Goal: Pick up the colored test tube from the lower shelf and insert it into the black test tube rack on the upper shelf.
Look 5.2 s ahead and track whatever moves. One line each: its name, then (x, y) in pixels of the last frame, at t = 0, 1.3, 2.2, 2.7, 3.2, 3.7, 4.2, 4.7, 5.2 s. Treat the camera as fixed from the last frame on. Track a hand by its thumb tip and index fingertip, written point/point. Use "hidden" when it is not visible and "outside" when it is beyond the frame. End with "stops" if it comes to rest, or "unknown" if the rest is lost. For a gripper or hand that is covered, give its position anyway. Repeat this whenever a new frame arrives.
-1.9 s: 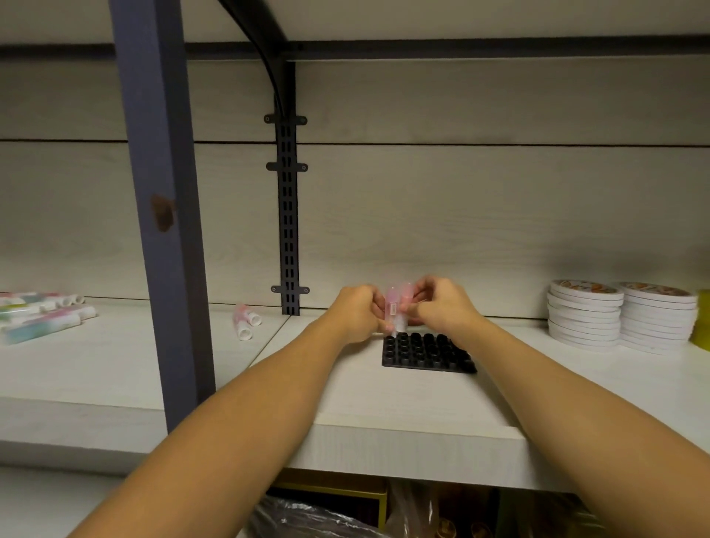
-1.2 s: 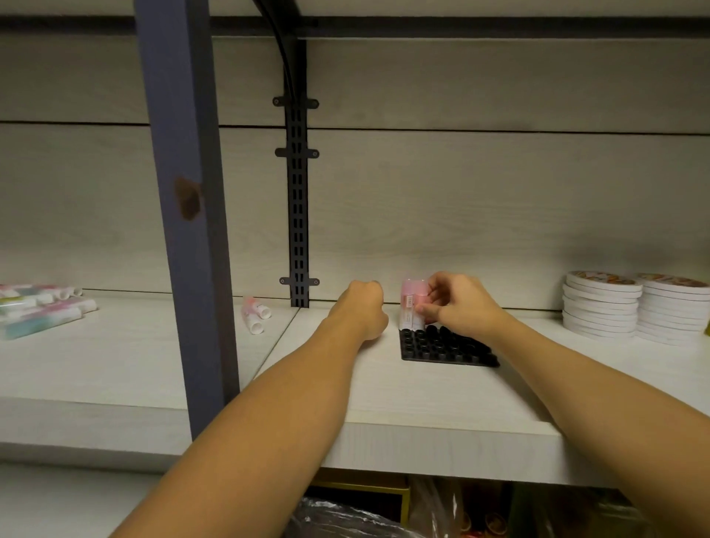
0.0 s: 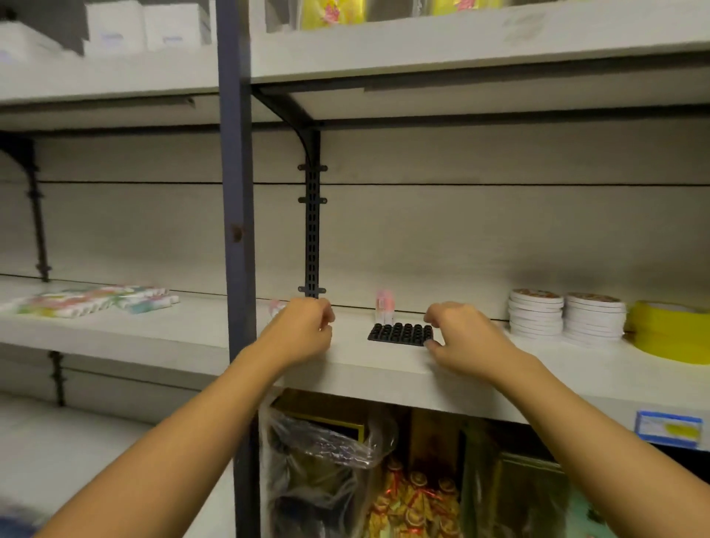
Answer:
green test tube: hidden hidden (3, 305) (3, 305) outside outside (29, 265) (81, 296) (132, 321)
yellow test tube: hidden (56, 312) (56, 312) (56, 312) (47, 311) (54, 309) (117, 290) (163, 323) (252, 367)
left hand: (327, 325)/(333, 318) outside outside/(7, 287) (22, 301)/(25, 297) (21, 298)/(26, 291) (3, 271)/(13, 261) (59, 275)/(62, 267) (106, 308)/(108, 299) (158, 336)/(164, 321)
right hand: (429, 339)/(427, 324) (109, 331)/(108, 313) (81, 280)/(79, 268) (79, 291)/(75, 286) (43, 303)/(48, 296) (49, 308)/(51, 305) (105, 301)/(106, 283) (147, 337)/(149, 322) (234, 388)/(240, 367)

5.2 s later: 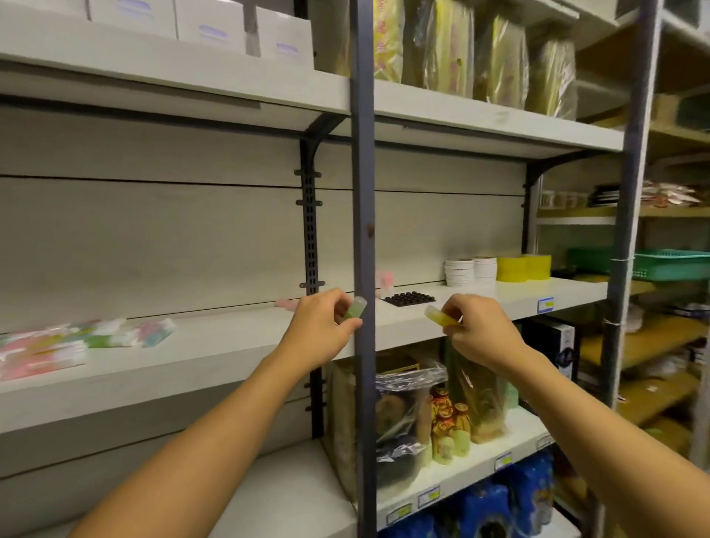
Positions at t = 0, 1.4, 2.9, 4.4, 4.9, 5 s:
green test tube: (355, 308) (416, 255) (398, 277) (394, 281) stops
yellow test tube: (439, 317) (437, 262) (411, 266) (400, 279) stops
left hand: (361, 318)/(355, 308) (414, 260)/(416, 248) (401, 276)/(392, 265) (380, 265)/(375, 256) (387, 263)/(383, 261) (392, 263)/(389, 259)
right hand: (446, 330)/(442, 317) (436, 259)/(435, 250) (409, 267)/(409, 253) (399, 280)/(405, 271) (400, 285)/(398, 267) (406, 280)/(406, 257)

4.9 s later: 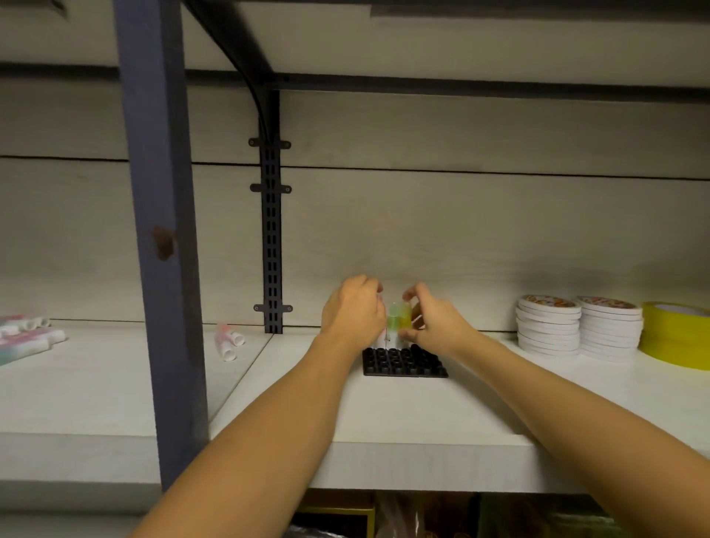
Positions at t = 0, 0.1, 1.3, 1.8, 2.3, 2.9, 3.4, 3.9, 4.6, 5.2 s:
left hand: (375, 294)/(378, 288) (382, 296)/(385, 285) (262, 435)/(271, 380) outside outside outside outside outside outside outside
right hand: (399, 334)/(406, 301) (407, 328)/(421, 286) (448, 429)/(432, 369) (111, 455)/(118, 393) outside outside outside outside outside outside

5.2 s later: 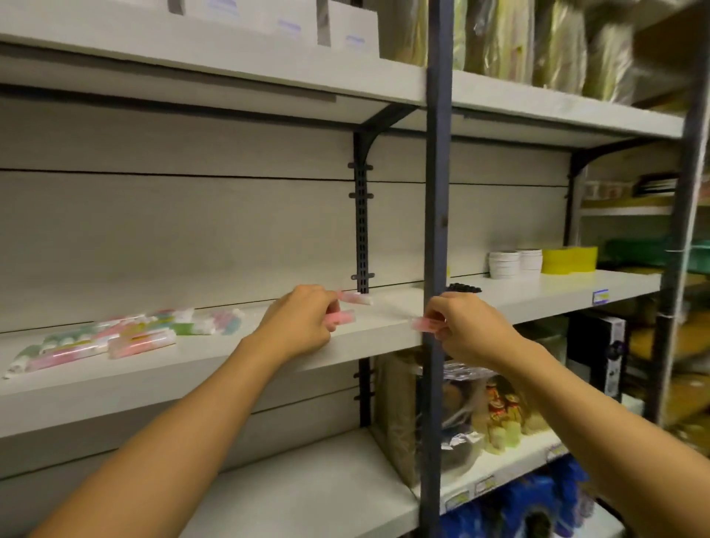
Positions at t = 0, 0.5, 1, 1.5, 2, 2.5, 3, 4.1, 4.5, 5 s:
pink test tube: (338, 318) (460, 321) (496, 288) (482, 266) (457, 246) (452, 252) (452, 261) (455, 261) (457, 264) (456, 269)
pink test tube: (428, 325) (553, 336) (558, 311) (517, 274) (480, 261) (461, 253) (461, 254) (456, 269) (461, 271) (465, 258)
black test tube rack: (460, 288) (460, 288) (460, 288) (460, 288) (460, 288) (460, 288) (458, 288) (447, 292) stops
left hand: (336, 316)/(336, 318) (469, 320)/(463, 321) (507, 286)/(497, 289) (488, 260)/(479, 271) (461, 245)/(460, 237) (456, 251)/(454, 238) (457, 263)/(454, 247) (458, 262)/(455, 247) (461, 266)/(456, 252) (458, 269)/(453, 262)
right hand: (435, 333)/(424, 321) (565, 343)/(550, 333) (563, 318)/(554, 311) (526, 278)/(517, 275) (472, 260)/(477, 263) (455, 255)/(456, 250) (456, 253)/(457, 250) (458, 276)/(455, 267) (463, 278)/(459, 268) (466, 265)/(463, 257)

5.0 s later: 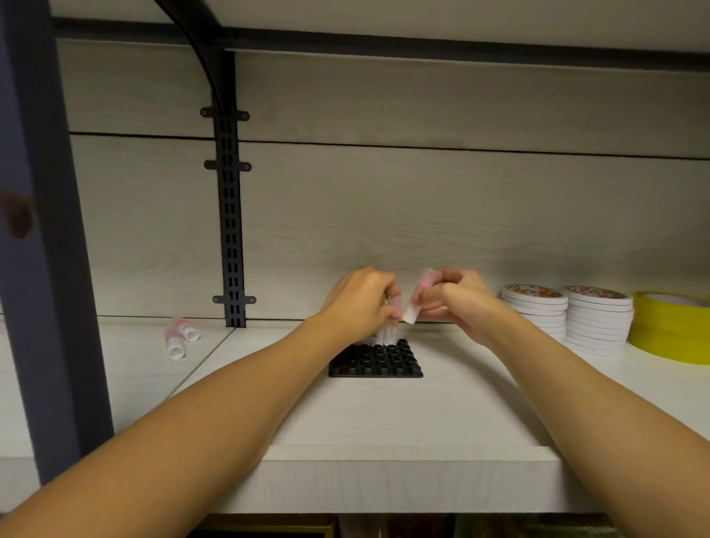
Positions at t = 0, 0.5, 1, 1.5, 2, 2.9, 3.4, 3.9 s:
pink test tube: (418, 295) (404, 314) (404, 319) stops
left hand: (400, 314)/(394, 298) (393, 306)/(392, 286) (382, 292)/(384, 271) (328, 316)/(339, 310) (191, 419)/(199, 393) outside outside outside
right hand: (419, 308)/(419, 291) (401, 327)/(410, 308) (403, 336)/(412, 318) (416, 342)/(416, 321) (379, 402)/(372, 374) outside outside outside

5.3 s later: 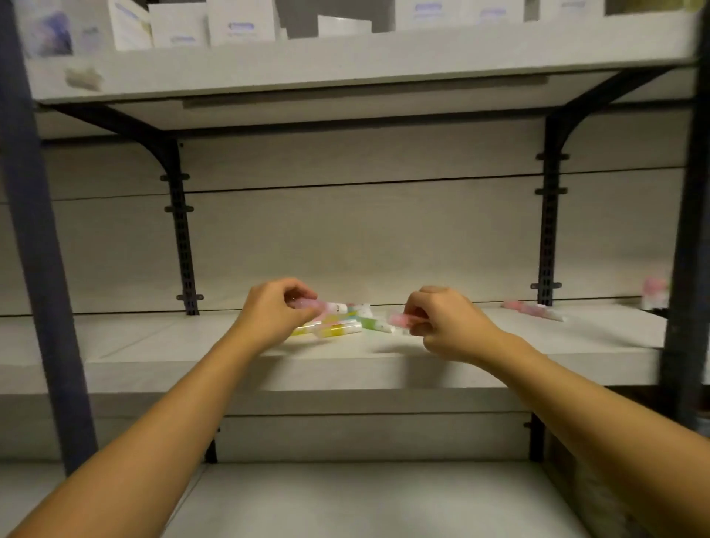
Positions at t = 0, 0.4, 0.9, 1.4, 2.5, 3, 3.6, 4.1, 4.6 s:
lilac test tube: (318, 306) (391, 370) (594, 416) outside outside outside (659, 280) (666, 289) (658, 292)
pink test tube: (404, 321) (515, 408) outside outside outside outside (685, 257) (687, 268) (687, 273)
left hand: (324, 306)/(317, 298) (392, 366)/(390, 354) (594, 409)/(598, 391) outside outside outside (667, 276)/(657, 258) (675, 285)/(664, 271) (664, 287)/(647, 274)
right hand: (417, 326)/(409, 318) (526, 420)/(525, 412) outside outside outside outside (689, 259)/(685, 242) (688, 269)/(691, 250) (686, 275)/(690, 256)

